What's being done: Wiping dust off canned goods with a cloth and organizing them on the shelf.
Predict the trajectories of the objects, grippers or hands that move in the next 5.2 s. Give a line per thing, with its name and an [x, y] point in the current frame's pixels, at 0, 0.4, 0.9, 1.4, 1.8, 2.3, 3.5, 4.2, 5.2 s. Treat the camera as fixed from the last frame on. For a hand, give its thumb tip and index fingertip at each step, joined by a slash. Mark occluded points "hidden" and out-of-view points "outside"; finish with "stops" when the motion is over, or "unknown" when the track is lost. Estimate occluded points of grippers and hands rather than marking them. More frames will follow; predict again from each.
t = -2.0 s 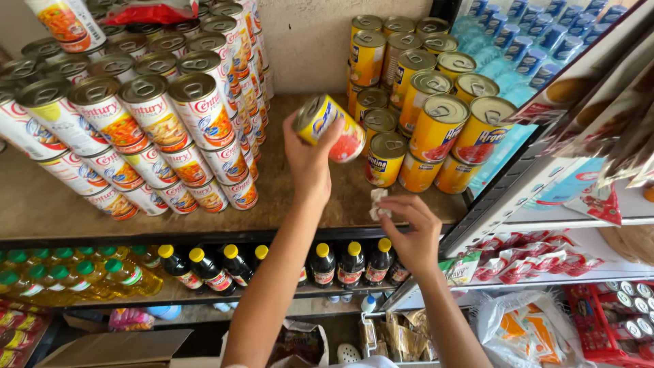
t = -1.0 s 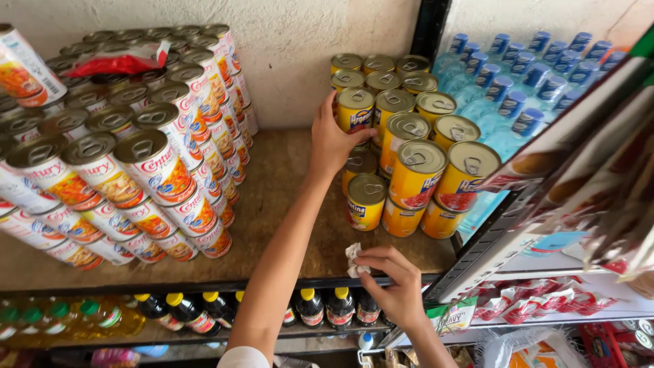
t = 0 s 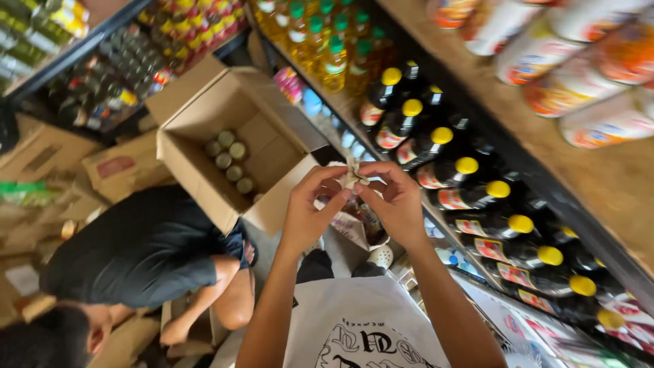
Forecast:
yellow Argentina corned beef can: [237, 151] [237, 151] [237, 151] [242, 160] [253, 143] [344, 159] outside outside outside
crumpled white cloth: [353, 176] [284, 166] [280, 161] [278, 164] [284, 158] [368, 165] outside outside outside
left hand: [350, 190]/[347, 168] [266, 178]/[265, 176] [244, 166]/[244, 153] [249, 158]/[253, 154] [261, 145]/[250, 135] [327, 149]/[340, 143] outside/[647, 224] outside outside
right hand: [356, 187]/[362, 173] [286, 175]/[287, 164] [284, 165]/[280, 160] [282, 166]/[279, 163] [285, 161]/[284, 150] [370, 170]/[369, 163] outside outside outside

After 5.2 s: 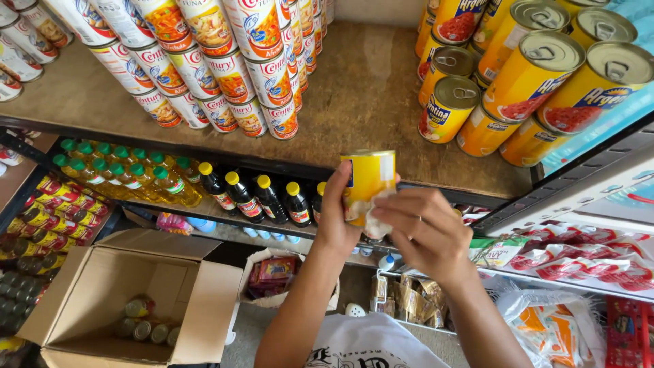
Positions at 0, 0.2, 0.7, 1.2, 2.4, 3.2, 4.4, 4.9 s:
yellow Argentina corned beef can: [369, 187] [376, 197] [368, 183] [367, 180] [377, 181] [380, 186] [391, 190] [386, 173]
crumpled white cloth: [376, 218] [397, 180] [372, 212] [366, 216] [376, 197] [391, 191] [416, 184] [388, 206]
left hand: [352, 165]/[375, 156] [355, 157]/[384, 158] [355, 168]/[364, 153] [350, 164]/[371, 153] [361, 168]/[367, 149] [366, 173]/[376, 161] [398, 181]/[402, 167] [380, 160]/[387, 154]
right hand: [390, 215]/[370, 218] [406, 181]/[394, 183] [387, 214]/[366, 220] [379, 218]/[364, 223] [392, 201]/[370, 201] [397, 196]/[387, 191] [418, 187]/[411, 187] [399, 205]/[384, 213]

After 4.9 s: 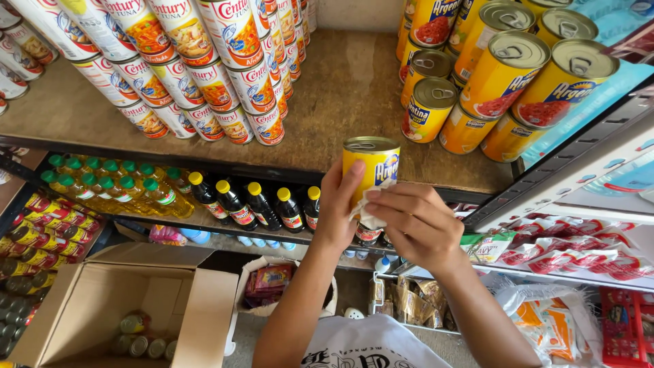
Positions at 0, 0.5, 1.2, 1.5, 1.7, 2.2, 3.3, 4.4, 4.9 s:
yellow Argentina corned beef can: [370, 176] [375, 185] [373, 182] [373, 191] [375, 195] [379, 194] [367, 184] [378, 189] [370, 188]
crumpled white cloth: [370, 208] [385, 176] [375, 209] [375, 208] [377, 210] [393, 179] [402, 187] [371, 195] [369, 203]
left hand: [362, 164]/[370, 158] [367, 163]/[386, 158] [359, 171]/[375, 165] [368, 171]/[379, 166] [364, 171]/[378, 168] [365, 174]/[380, 174] [397, 209]/[368, 151] [385, 194]/[380, 162] [378, 191]/[366, 160]
right hand: [381, 206]/[366, 214] [393, 177]/[385, 178] [383, 211]/[376, 211] [385, 209]/[376, 209] [386, 210]/[380, 208] [397, 181]/[390, 182] [404, 187]/[406, 179] [380, 194]/[373, 191] [376, 208]/[359, 212]

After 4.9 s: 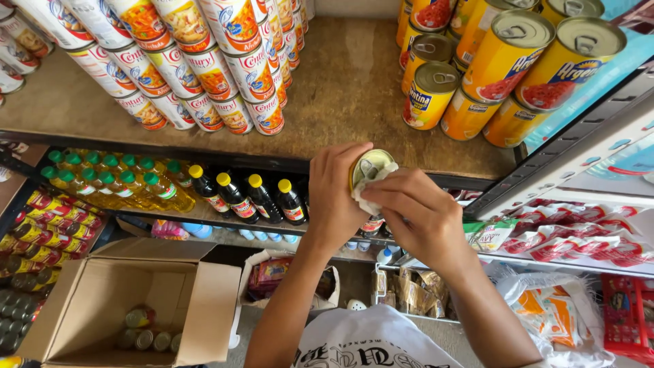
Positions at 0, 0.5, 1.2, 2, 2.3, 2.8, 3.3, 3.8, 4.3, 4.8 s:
yellow Argentina corned beef can: [373, 176] [373, 176] [371, 178] [382, 182] [371, 171] [372, 167] [378, 173] [378, 169] [356, 160] [359, 156]
crumpled white cloth: [372, 190] [365, 192] [380, 185] [384, 168] [387, 178] [375, 185] [389, 165] [380, 185] [405, 167] [366, 193]
left hand: [381, 179]/[369, 148] [385, 181]/[372, 150] [383, 181]/[372, 149] [392, 179]/[384, 152] [383, 172]/[369, 141] [380, 166]/[368, 136] [392, 173]/[382, 140] [395, 178]/[379, 140] [323, 140]/[355, 141] [335, 139]/[362, 138]
right hand: [379, 195]/[362, 200] [370, 192]/[355, 196] [394, 189]/[383, 164] [394, 163]/[378, 168] [394, 174]/[381, 172] [380, 183]/[372, 182] [393, 162]/[386, 163] [384, 182]/[376, 180] [404, 172]/[410, 161] [378, 188]/[367, 191]

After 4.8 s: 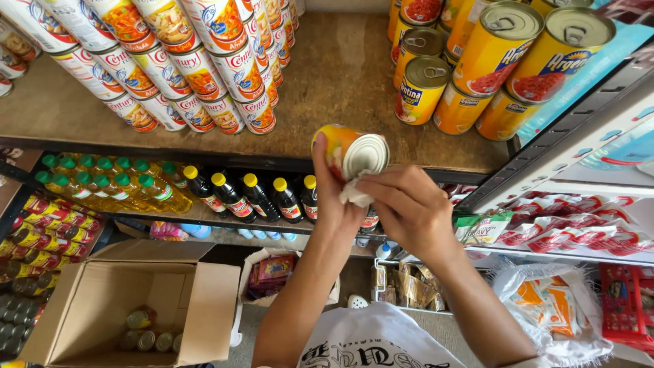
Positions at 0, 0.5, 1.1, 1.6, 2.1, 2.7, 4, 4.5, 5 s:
yellow Argentina corned beef can: [352, 154] [358, 160] [362, 162] [359, 166] [368, 95] [435, 6] hidden hidden hidden
crumpled white cloth: [357, 191] [380, 180] [365, 202] [391, 182] [411, 151] [398, 155] [397, 152] [178, 257] [150, 303]
left hand: [328, 137]/[355, 135] [332, 137]/[364, 136] [336, 141]/[372, 145] [336, 140]/[365, 142] [375, 94]/[345, 78] [456, 26]/outside unknown
right hand: [369, 187]/[357, 189] [397, 174]/[384, 175] [382, 201]/[370, 202] [403, 181]/[391, 184] [416, 155]/[416, 148] [402, 159]/[398, 151] [405, 155]/[398, 146] [186, 250]/[172, 248] [151, 303]/[143, 300]

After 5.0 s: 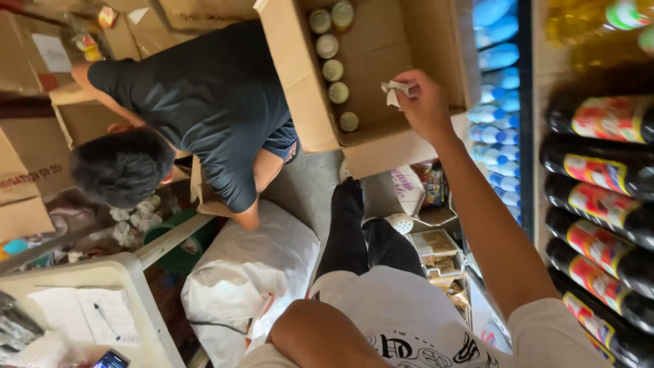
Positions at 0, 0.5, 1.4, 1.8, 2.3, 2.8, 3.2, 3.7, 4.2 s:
yellow Argentina corned beef can: [348, 122] [353, 124] [362, 123] [513, 178] outside outside outside outside outside
crumpled white cloth: [396, 92] hidden hidden hidden outside outside outside outside outside
left hand: [462, 299]/[459, 305] [349, 91]/[345, 91] [356, 93]/[347, 87] [481, 193]/[529, 145] outside outside outside outside outside
right hand: [397, 94]/[397, 80] [356, 120]/[356, 112] [350, 122]/[361, 118] [497, 178]/[503, 152] outside outside outside outside outside

